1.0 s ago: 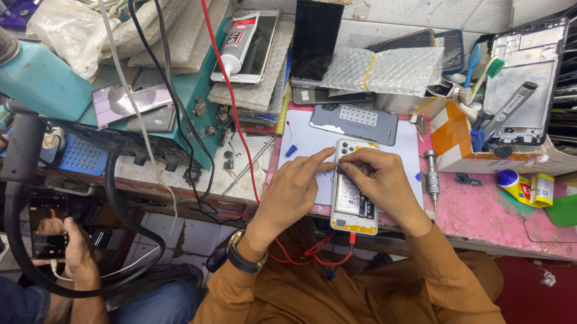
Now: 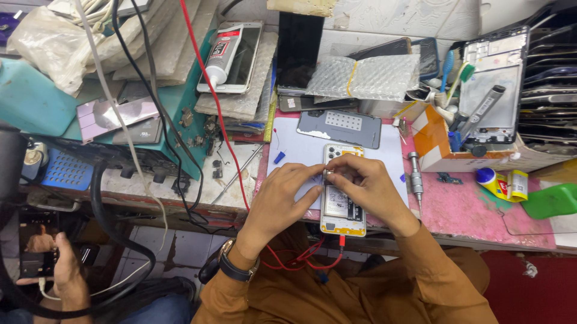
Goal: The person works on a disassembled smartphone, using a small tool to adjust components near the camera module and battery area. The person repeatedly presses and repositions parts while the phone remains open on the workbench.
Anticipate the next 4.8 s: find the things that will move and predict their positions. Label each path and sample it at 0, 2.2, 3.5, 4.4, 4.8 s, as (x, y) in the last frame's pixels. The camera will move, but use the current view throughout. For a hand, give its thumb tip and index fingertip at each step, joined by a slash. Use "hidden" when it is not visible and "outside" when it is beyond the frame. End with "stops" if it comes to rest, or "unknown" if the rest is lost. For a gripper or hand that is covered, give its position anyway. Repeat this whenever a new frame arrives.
small thin metal blade tool: (325, 174) hidden (313, 176) stops
right hand: (331, 178)/(329, 170) (564, 193)/(550, 172) (319, 184)/(315, 178) (317, 187)/(313, 182) (319, 182)/(315, 176)

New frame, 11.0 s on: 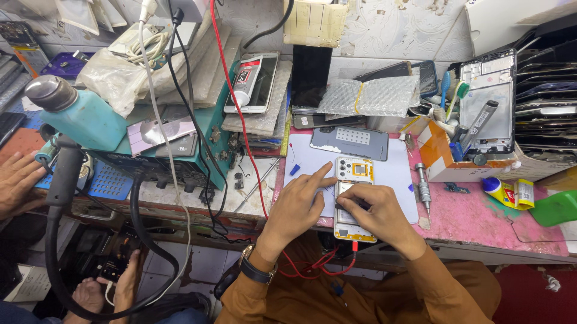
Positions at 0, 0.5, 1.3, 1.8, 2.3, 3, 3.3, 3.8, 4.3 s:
right hand: (341, 201)/(342, 198) (342, 203)/(343, 200) (341, 207)/(342, 204) (341, 207)/(342, 204) (341, 207)/(344, 206) (341, 208)/(344, 207) (341, 207)/(344, 206) (342, 209)/(344, 208) (341, 213)/(342, 211)

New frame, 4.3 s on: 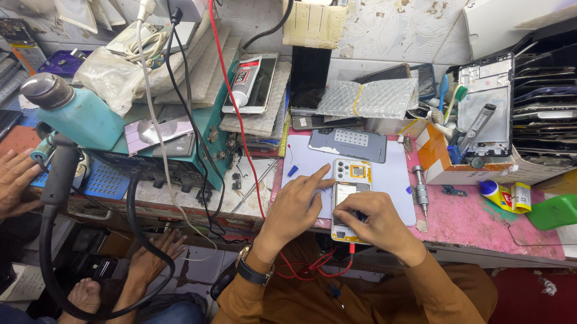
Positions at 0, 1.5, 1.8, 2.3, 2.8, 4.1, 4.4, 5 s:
small thin metal blade tool: (334, 211) (332, 212) (330, 211) (333, 211) (335, 185) (338, 195) stops
left hand: (317, 196)/(327, 163) (316, 197)/(326, 164) (314, 196)/(323, 164) (319, 199)/(328, 166) (332, 244)/(323, 214) (336, 247)/(335, 227) stops
right hand: (338, 214)/(339, 212) (335, 215)/(340, 214) (334, 213)/(337, 211) (339, 213)/(342, 211) (340, 193)/(341, 184) (342, 198)/(343, 195) stops

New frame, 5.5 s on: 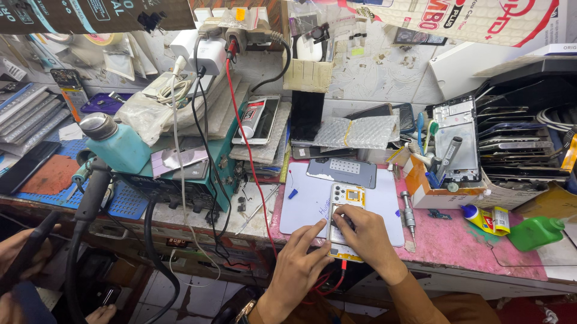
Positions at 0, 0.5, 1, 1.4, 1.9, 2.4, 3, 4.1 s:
left hand: (331, 261)/(328, 245) (331, 260)/(329, 247) (331, 262)/(327, 238) (330, 265)/(320, 239) (329, 267)/(322, 244) (347, 253)/(330, 213) (346, 262)/(329, 217) (329, 289)/(319, 254)

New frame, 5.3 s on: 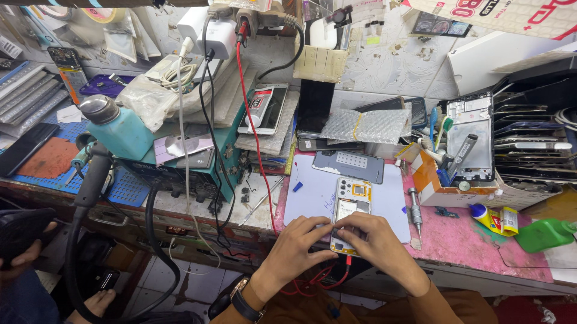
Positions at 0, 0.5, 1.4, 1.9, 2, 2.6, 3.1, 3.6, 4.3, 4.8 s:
small thin metal blade tool: (335, 228) (335, 230) (342, 230) (351, 237) (351, 237) (352, 236) (348, 231) (361, 197) (361, 199) (357, 196)
left hand: (335, 258)/(332, 225) (336, 258)/(331, 228) (336, 258)/(333, 227) (337, 258)/(332, 227) (336, 258)/(333, 227) (336, 258)/(332, 228) (337, 256)/(333, 226) (345, 252)/(347, 249) (326, 241)/(323, 236) (328, 259)/(341, 244)
right hand: (341, 233)/(338, 225) (340, 236)/(336, 229) (348, 234)/(344, 228) (357, 243)/(355, 237) (357, 243)/(355, 237) (356, 241)/(354, 236) (354, 235)/(352, 230) (366, 202)/(364, 195) (364, 205)/(365, 198) (362, 201)/(361, 194)

